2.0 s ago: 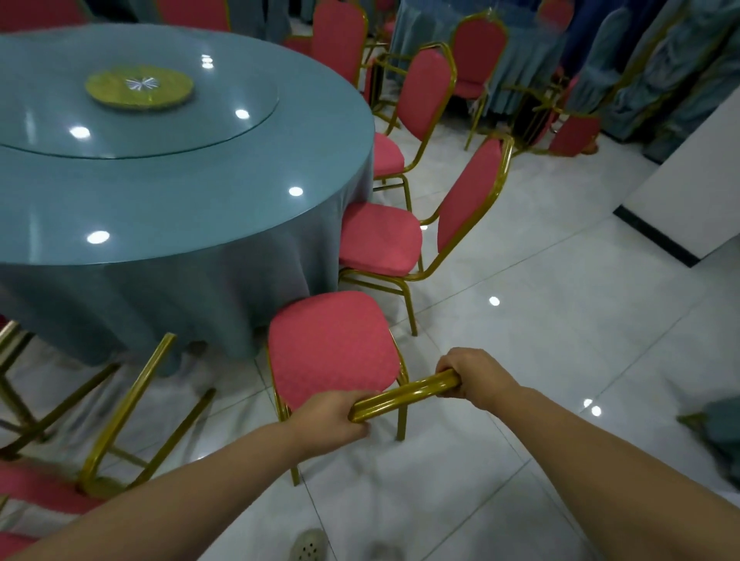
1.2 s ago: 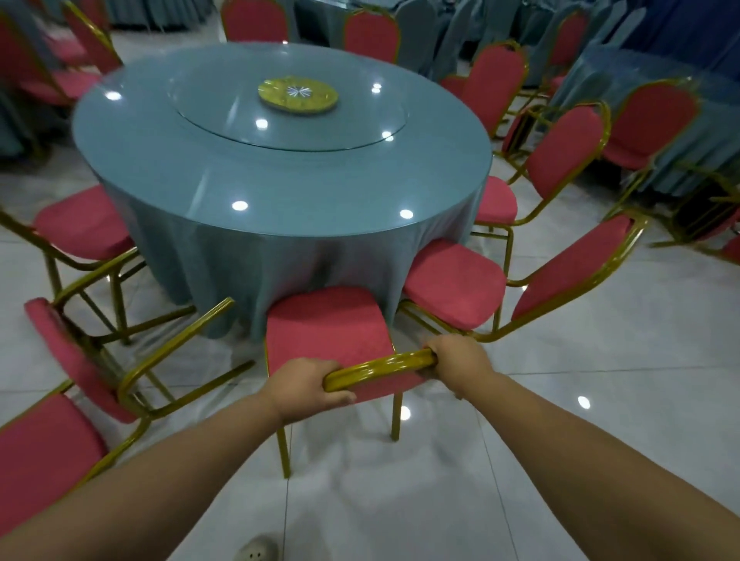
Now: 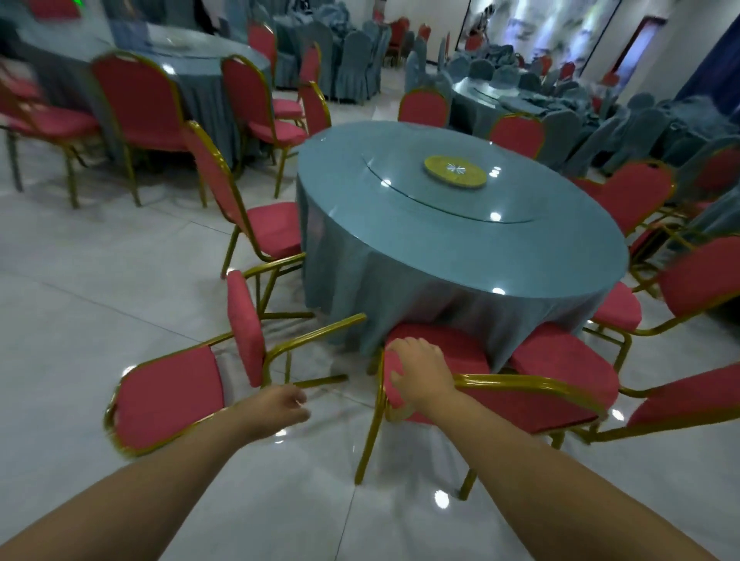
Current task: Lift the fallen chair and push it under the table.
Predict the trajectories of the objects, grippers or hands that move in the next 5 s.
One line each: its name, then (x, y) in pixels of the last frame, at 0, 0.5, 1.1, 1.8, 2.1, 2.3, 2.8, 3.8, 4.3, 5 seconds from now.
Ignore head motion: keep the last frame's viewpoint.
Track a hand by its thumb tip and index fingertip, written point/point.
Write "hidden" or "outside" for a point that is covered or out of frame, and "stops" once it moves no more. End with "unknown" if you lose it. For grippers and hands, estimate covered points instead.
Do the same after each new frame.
red chair with gold frame: (235, 350) (235, 350) (235, 350) (235, 350) (235, 350) (235, 350) (235, 350) (233, 385) (238, 342) (206, 303)
left hand: (310, 413)/(308, 401) outside outside outside outside outside (37, 332)/(43, 333) (95, 384)/(102, 387) (55, 351)/(90, 344) (24, 269)/(64, 263)
right hand: (391, 364)/(384, 343) (87, 384)/(82, 385) (22, 315)/(18, 319) (48, 238)/(47, 242) (15, 251)/(15, 256) outside (55, 353)/(49, 352) (75, 433)/(82, 422) (37, 384)/(52, 375) (4, 256)/(12, 261)

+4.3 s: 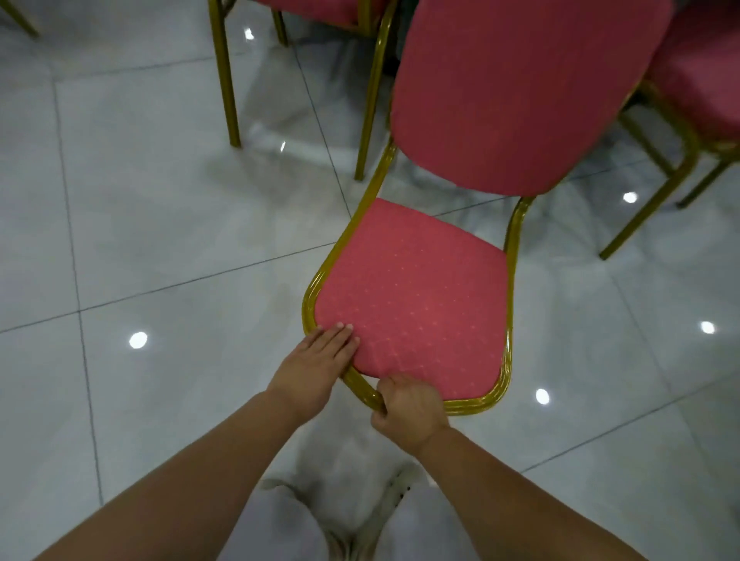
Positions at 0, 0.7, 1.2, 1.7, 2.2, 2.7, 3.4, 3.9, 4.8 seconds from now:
red chair with gold frame: (474, 191) (581, 113) (577, 90) (570, 23) outside outside (438, 95) (438, 95) hidden
left hand: (321, 388)/(352, 339) outside outside outside outside outside outside unknown

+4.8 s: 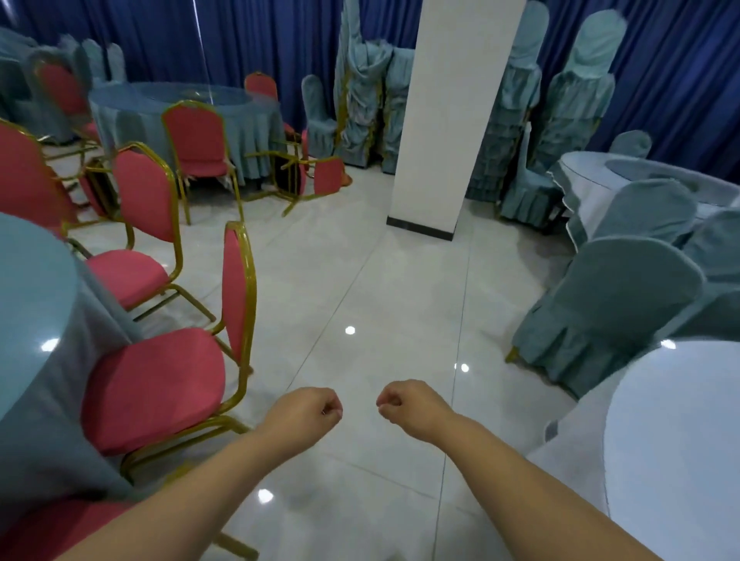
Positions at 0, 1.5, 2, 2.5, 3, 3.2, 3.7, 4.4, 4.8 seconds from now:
left hand: (340, 407)/(342, 410) (308, 188)/(311, 188) (302, 155)/(305, 154) (297, 131)/(299, 131) (319, 124)/(320, 125) (323, 123)/(325, 123) (322, 116)/(324, 116) (336, 113)/(337, 111) (330, 116)/(332, 114)
right hand: (381, 407)/(378, 408) (339, 185)/(336, 185) (328, 154)/(326, 153) (328, 137)/(325, 135) (347, 130)/(345, 128) (349, 127)/(347, 125) (344, 119)/(342, 118) (354, 113)/(353, 113) (348, 117)/(347, 118)

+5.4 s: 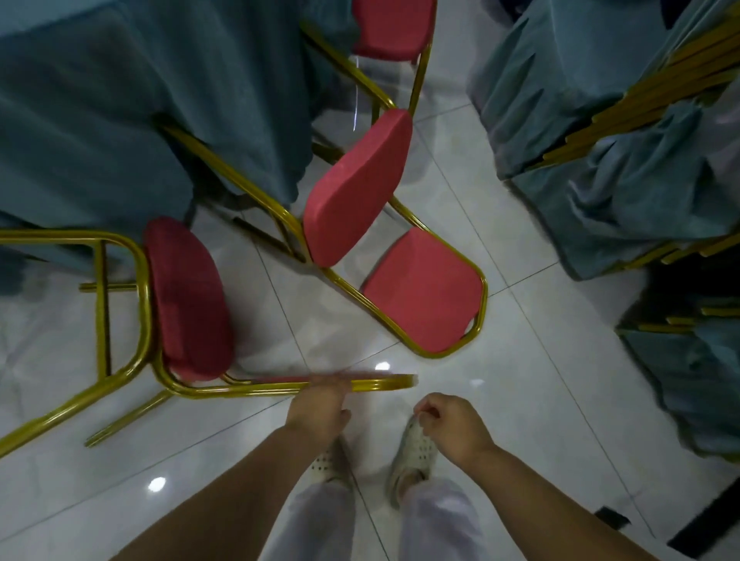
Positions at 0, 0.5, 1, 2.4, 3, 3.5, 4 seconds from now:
red chair with gold frame: (199, 326) (202, 329) (177, 323) (41, 302) (20, 264) (33, 264) (56, 267)
left hand: (351, 406)/(354, 380) (375, 379)/(380, 371) (352, 372)/(355, 364) outside outside outside outside
right hand: (423, 415)/(412, 418) (435, 376)/(427, 375) (449, 370)/(441, 348) unknown

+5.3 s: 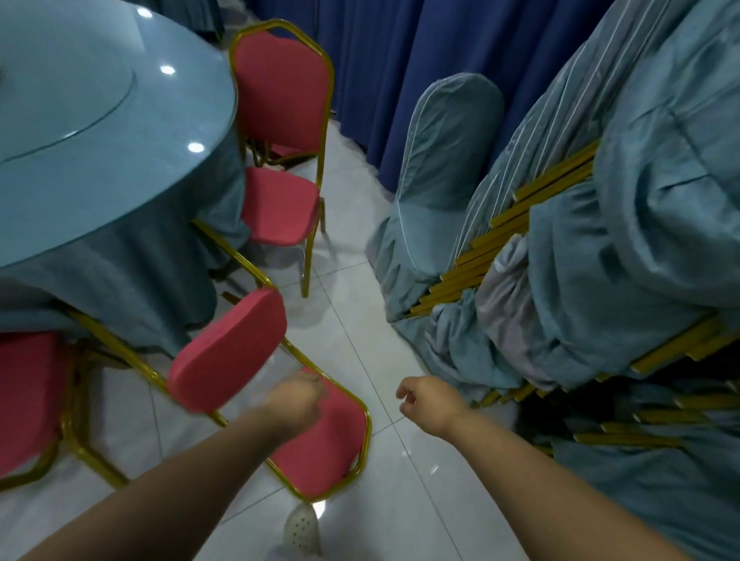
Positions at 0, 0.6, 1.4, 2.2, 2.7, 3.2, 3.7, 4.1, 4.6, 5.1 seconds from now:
red chair with gold frame: (249, 370) (249, 370) (249, 370) (258, 384) (266, 379) (272, 354) (284, 360) (273, 348) (251, 322) (239, 313)
left hand: (312, 400)/(314, 393) (335, 402)/(331, 393) (355, 489)/(349, 478) (338, 475)/(328, 453) (365, 482)/(356, 465) (402, 492)/(387, 451) (403, 440)/(400, 404) (391, 402)/(365, 399) (330, 339)/(308, 348) (299, 292)/(276, 303)
right hand: (402, 401)/(398, 393) (412, 387)/(406, 388) (380, 457)/(375, 457) (369, 478)/(362, 473) (390, 477)/(386, 471) (424, 450)/(422, 436) (426, 422)/(432, 406) (391, 371)/(377, 343) (346, 315)/(332, 297) (315, 277)/(298, 256)

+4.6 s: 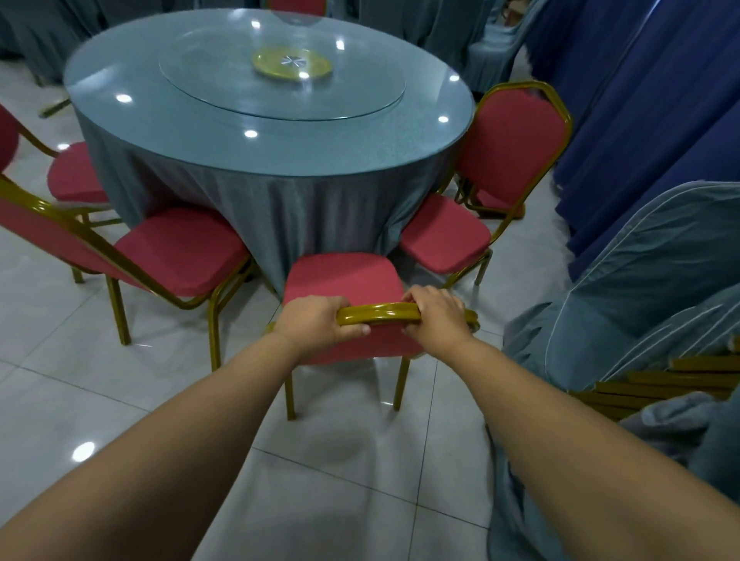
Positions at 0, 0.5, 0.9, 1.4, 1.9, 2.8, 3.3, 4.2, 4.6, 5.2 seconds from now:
red chair with gold frame: (353, 307) (352, 295) (345, 279) (343, 283) (339, 275) (339, 275) (339, 275) hidden hidden hidden
left hand: (369, 325)/(348, 319) (377, 276)/(355, 274) (379, 250)/(363, 249) (377, 229)/(368, 247) (398, 229)/(392, 240) (540, 161)/(530, 172) (564, 138)/(563, 143) (556, 78)/(556, 83) (534, 80)/(529, 87) (544, 90)/(542, 95)
right hand: (403, 322)/(402, 298) (403, 277)/(401, 252) (407, 247)/(402, 229) (400, 250)/(401, 228) (423, 215)/(423, 217) (558, 172)/(556, 173) (580, 153)/(576, 156) (565, 92)/(562, 94) (537, 87)/(532, 89) (553, 99)/(556, 94)

